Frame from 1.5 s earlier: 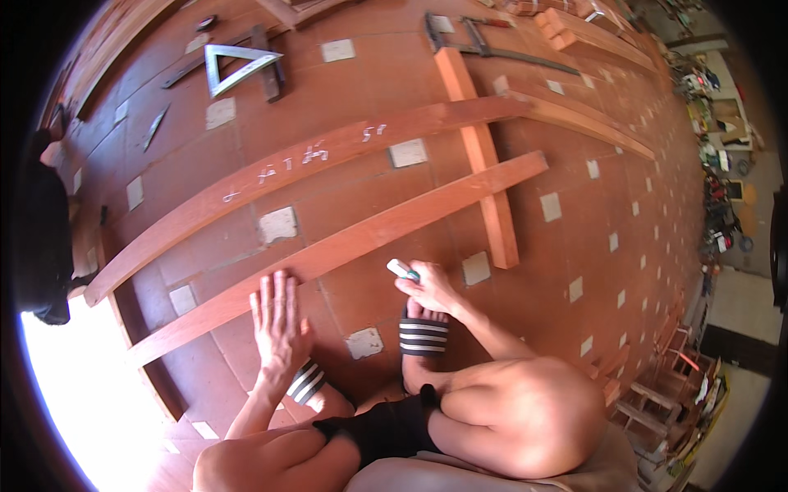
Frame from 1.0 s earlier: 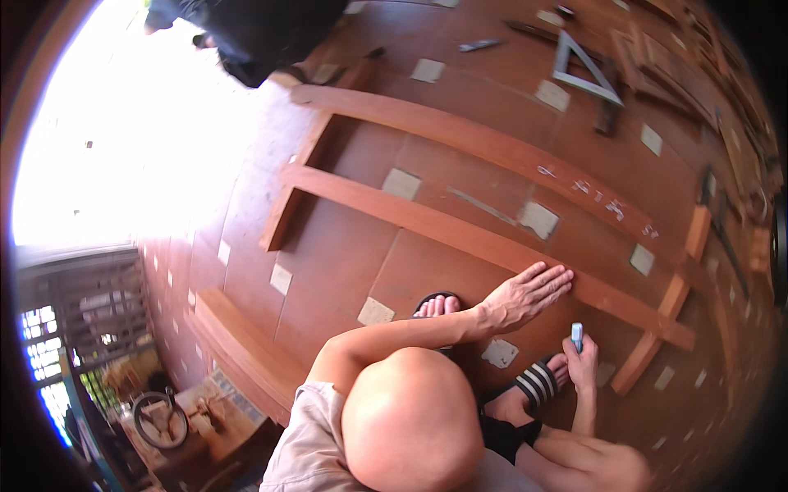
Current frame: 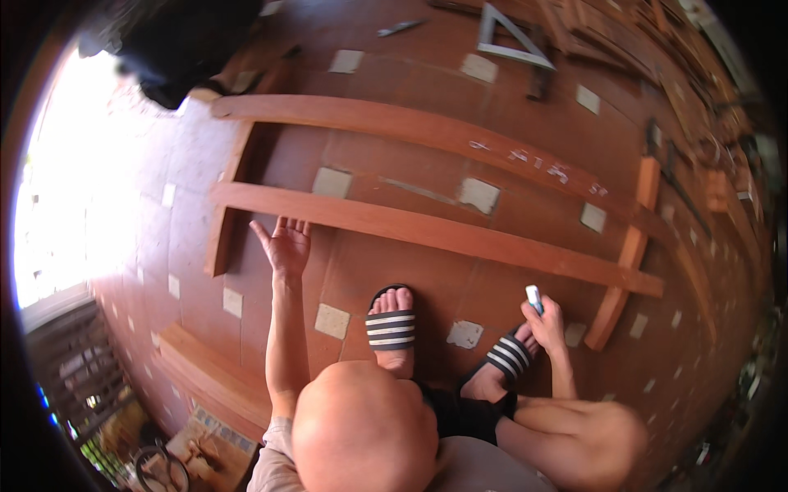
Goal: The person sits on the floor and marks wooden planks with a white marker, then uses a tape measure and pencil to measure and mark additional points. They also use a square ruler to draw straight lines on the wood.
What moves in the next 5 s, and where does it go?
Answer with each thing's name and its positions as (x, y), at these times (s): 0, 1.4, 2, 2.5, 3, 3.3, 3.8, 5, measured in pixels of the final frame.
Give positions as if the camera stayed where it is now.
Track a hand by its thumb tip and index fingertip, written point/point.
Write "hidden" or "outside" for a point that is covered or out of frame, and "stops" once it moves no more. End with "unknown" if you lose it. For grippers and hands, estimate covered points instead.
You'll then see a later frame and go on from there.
long wooden plank: (412, 228) (423, 201) (402, 192) (433, 202) (438, 207) (453, 209) (457, 208) (442, 211)
long wooden plank with white handwriting: (443, 133) (443, 133) (443, 133) (443, 133) (443, 133) (443, 133) (443, 133) (435, 150)
teal white-ink marker pen: (538, 305) (593, 307) (549, 304) (543, 287) (537, 279) (532, 274) (602, 282) (575, 359)
white marker cap: (532, 293) (595, 300) (549, 296) (535, 280) (527, 273) (523, 269) (596, 275) (577, 351)
left hand: (249, 221)/(288, 202) (278, 165)/(298, 172) (468, 263)/(458, 241) (408, 243)/(405, 194) (402, 241)/(405, 212) (424, 244)/(436, 198) (377, 223)/(389, 178) (418, 158)/(411, 127)
right hand: (525, 315)/(532, 316) (574, 471)/(567, 437) (548, 286)/(553, 263) (542, 281)/(556, 242) unknown

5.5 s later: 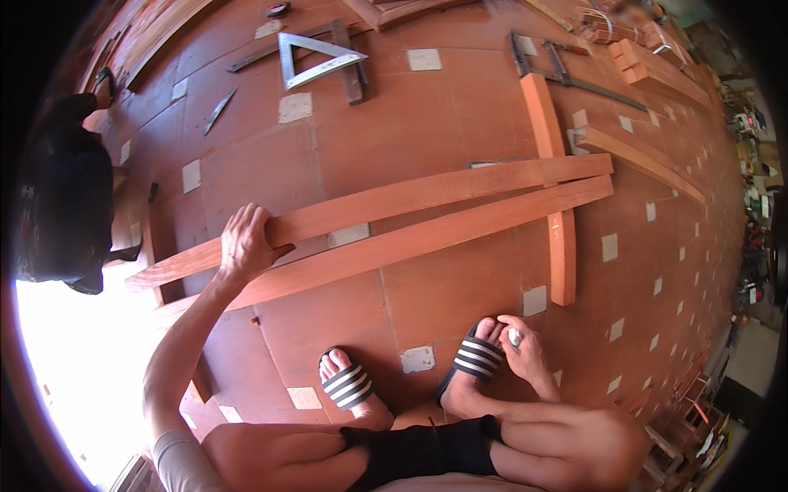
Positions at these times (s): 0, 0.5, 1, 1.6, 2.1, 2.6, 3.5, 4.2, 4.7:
teal white-ink marker pen: (516, 341) (473, 323) hidden hidden hidden hidden (459, 325) (455, 316) (455, 317)
white marker cap: (513, 335) (456, 317) hidden hidden hidden hidden hidden hidden hidden
left hand: (287, 246)/(268, 222) (425, 346)/(422, 310) (421, 354)/(424, 337) (410, 365)/(412, 347) (411, 361)/(408, 350) (406, 368)/(404, 357) (439, 321)/(434, 309) (414, 306)/(411, 297) (422, 307)/(414, 306)
right hand: (503, 338)/(503, 320) (458, 322)/(460, 320) (419, 385)/(421, 375) outside/(537, 489) (531, 491)/(537, 482) (410, 365)/(419, 353) (466, 302)/(447, 335) (439, 323)/(435, 302) (440, 325)/(436, 303)

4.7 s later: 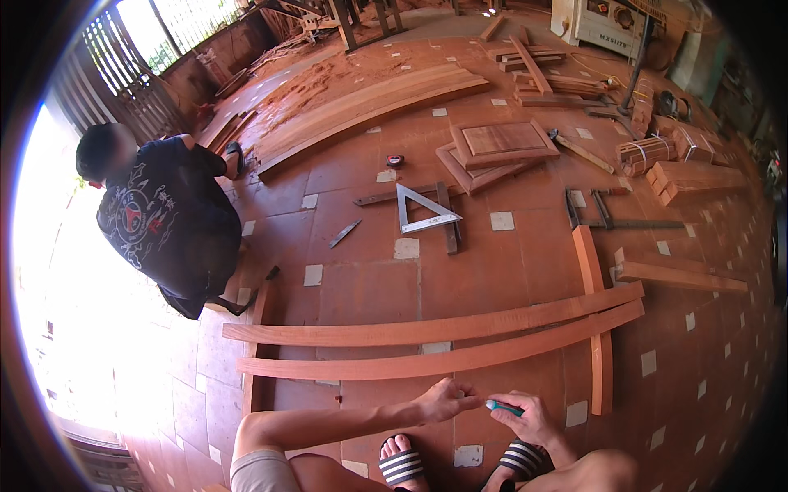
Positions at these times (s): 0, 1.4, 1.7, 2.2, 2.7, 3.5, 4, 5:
long wooden plank: (425, 364) (425, 364) (425, 364) (425, 364) (433, 367) (433, 356) (428, 364) (432, 382)
long wooden plank with white handwriting: (425, 331) (440, 336) (441, 332) (437, 327) (433, 303) stops
teal white-ink marker pen: (505, 408) (464, 328) (478, 324) (537, 328) (529, 347) (442, 380) (451, 378) (495, 363)
left hand: (482, 401)/(475, 404) (367, 312)/(356, 318) (373, 306)/(360, 314) (385, 337)/(370, 321) (373, 374)/(363, 348) (355, 373)/(358, 352) (363, 378)/(366, 359) (369, 387)/(367, 381)
right hand: (493, 412)/(493, 399) (449, 330)/(457, 329) (464, 323)/(472, 321) (527, 322)/(530, 312) (512, 340)/(515, 332) (428, 377)/(434, 368) (436, 373)/(441, 365) (475, 359)/(480, 356)

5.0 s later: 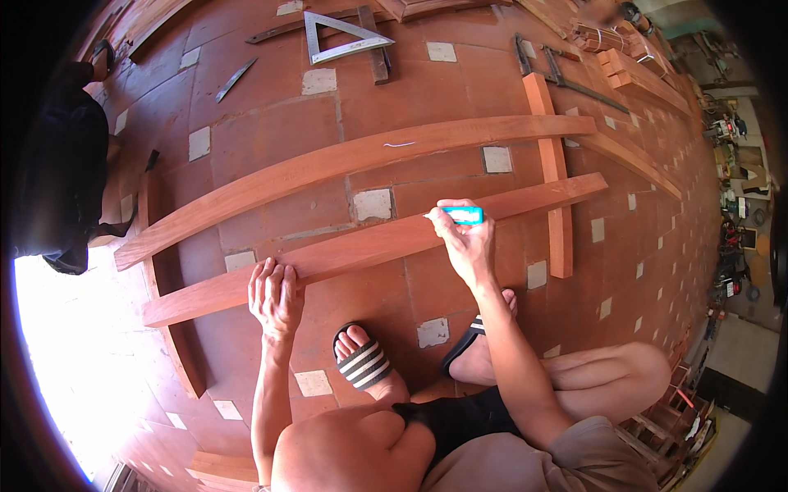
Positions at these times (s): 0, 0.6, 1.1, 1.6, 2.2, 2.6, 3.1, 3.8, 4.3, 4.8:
long wooden plank: (363, 246) (363, 248) (398, 238) (396, 241) (374, 250) (354, 259) (337, 254) (359, 272) (383, 271) (415, 260)
teal white-ink marker pen: (461, 215) (481, 210) (371, 264) (352, 284) (370, 288) (430, 272) (528, 235) (512, 227) (503, 233) (492, 243)
left hand: (299, 273)/(295, 266) (298, 275)/(292, 269) (297, 276)/(281, 273) (297, 278)/(282, 275) (289, 283)/(289, 280) (298, 292)/(300, 280) (393, 317)/(394, 306) (392, 312)/(395, 300) (382, 314)/(388, 302) (374, 315)/(380, 303)
right hand: (435, 212)/(438, 207) (455, 200)/(454, 196) (357, 262)/(359, 246) (349, 299)/(337, 274) (370, 297)/(354, 277) (433, 276)/(412, 271) (530, 239)/(513, 227) (503, 243)/(498, 222) (493, 249)/(490, 238) (486, 251)/(480, 241)

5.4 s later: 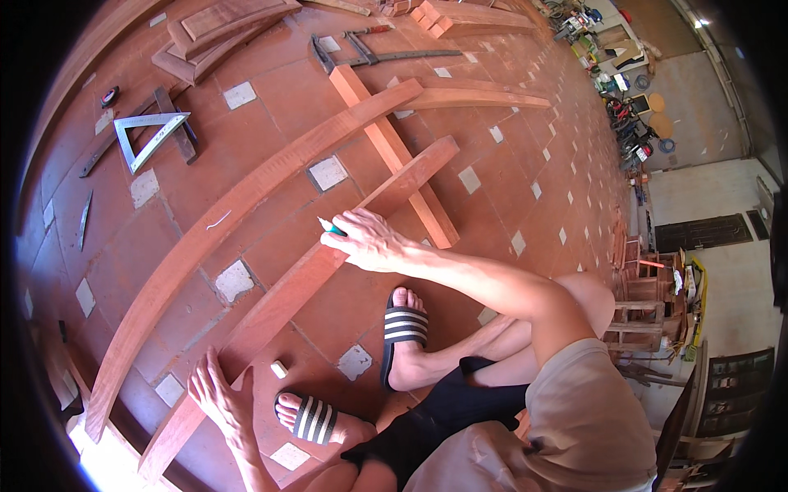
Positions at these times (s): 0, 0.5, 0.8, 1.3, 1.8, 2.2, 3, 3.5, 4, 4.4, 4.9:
long wooden plank: (289, 292) (286, 293) (290, 298) (297, 310) (295, 318) (273, 344) (251, 293) hidden hidden hidden hidden
teal white-ink marker pen: (334, 229) (321, 275) (317, 314) (320, 332) (320, 347) (335, 352) (328, 348) (305, 320) (259, 286) (256, 290) (260, 280)
left hand: (244, 373)/(210, 348) (240, 367)/(210, 354) (230, 376)/(218, 366) (237, 379)/(229, 377) (240, 377)/(235, 380) (245, 376)/(237, 373) (214, 322)/(200, 342) unknown
right hand: (344, 249)/(327, 238) (323, 289)/(303, 282) (328, 323)/(306, 321) (322, 345)/(323, 340) (326, 356)/(319, 355) (342, 356)/(330, 356) (332, 350)/(320, 347) (305, 327)/(299, 316) (245, 296)/(251, 288) (243, 300)/(250, 291) (245, 291)/(253, 285)

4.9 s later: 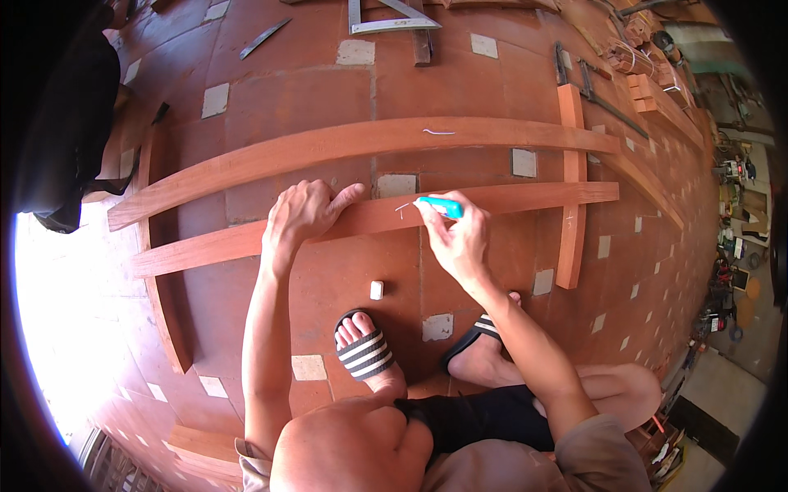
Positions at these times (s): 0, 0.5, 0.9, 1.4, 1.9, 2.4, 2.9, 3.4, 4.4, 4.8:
long wooden plank: hidden hidden hidden (379, 215) (380, 215) (383, 214) (382, 214) (379, 213) (383, 233) (383, 233)
teal white-ink marker pen: (441, 207) (449, 222) (450, 222) (442, 212) (442, 219) (394, 279) (409, 262) (448, 215) (442, 210) (438, 213)
right hand: (421, 206)/(429, 206) (431, 219)/(440, 216) (431, 219)/(438, 215) (426, 210)/(431, 204) (424, 216)/(431, 210) (380, 280)/(386, 271) (392, 261)/(400, 254) (431, 209)/(437, 207) (417, 212)/(431, 221) (414, 213)/(426, 222)

